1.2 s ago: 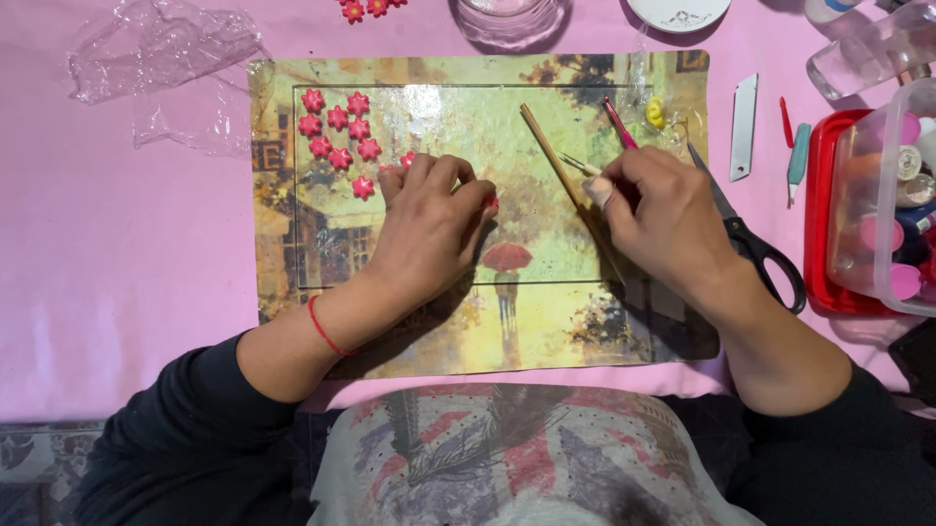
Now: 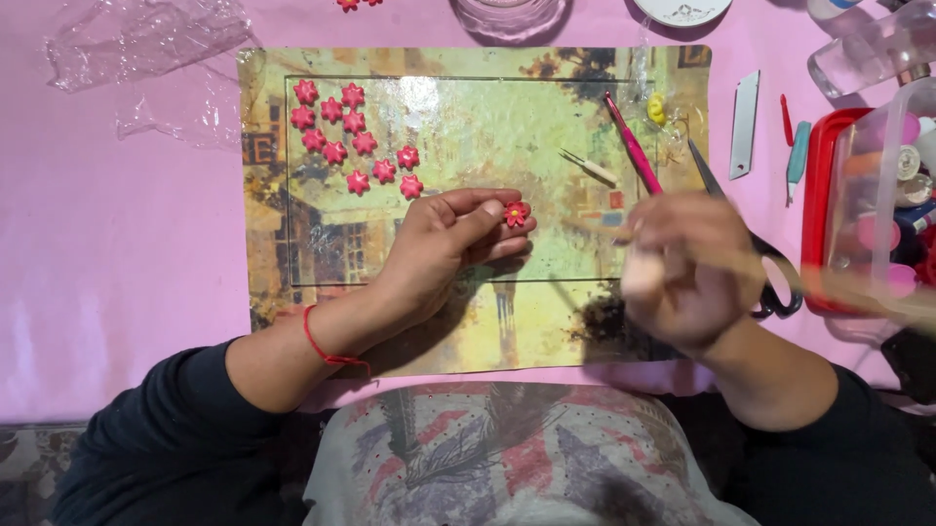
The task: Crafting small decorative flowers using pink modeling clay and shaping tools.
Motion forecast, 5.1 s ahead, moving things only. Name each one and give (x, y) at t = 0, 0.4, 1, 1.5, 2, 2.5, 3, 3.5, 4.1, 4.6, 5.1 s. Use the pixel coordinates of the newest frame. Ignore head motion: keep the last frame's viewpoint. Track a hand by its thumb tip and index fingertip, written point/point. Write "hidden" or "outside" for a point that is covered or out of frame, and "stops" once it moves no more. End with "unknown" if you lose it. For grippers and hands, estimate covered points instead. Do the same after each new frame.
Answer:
long wooden shaping stick: (739, 267) (665, 299) (643, 304) (631, 303) (629, 299) (624, 296) (620, 296) (616, 292) (624, 294) (603, 301) (580, 231)
left hand: (499, 206)/(513, 198) (511, 222)/(516, 202) (507, 226)/(515, 206) stops
right hand: (617, 259)/(632, 236) (569, 277)/(575, 257) (556, 280)/(560, 253) (548, 265)/(551, 253) (543, 278)/(549, 254) (542, 274)/(547, 254) (541, 282)/(548, 254) (542, 273)/(546, 251) (543, 278)/(550, 253) (533, 279)/(539, 257) (611, 186)/(597, 155)

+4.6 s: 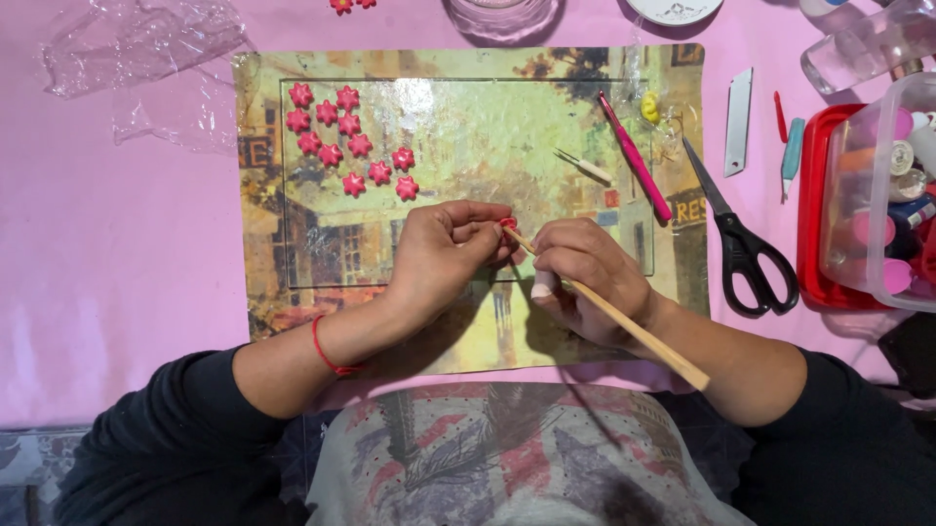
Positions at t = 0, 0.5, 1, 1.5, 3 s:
long wooden shaping stick: (601, 302) (577, 232) (561, 184) stops
small cream tool with metal prongs: (584, 167) (584, 167) (584, 167) (589, 169) (551, 234)
right hand: (531, 281)/(536, 259) (608, 187)/(593, 156) (595, 196)/(590, 186) (600, 162)/(602, 156) (541, 237)/(539, 225)

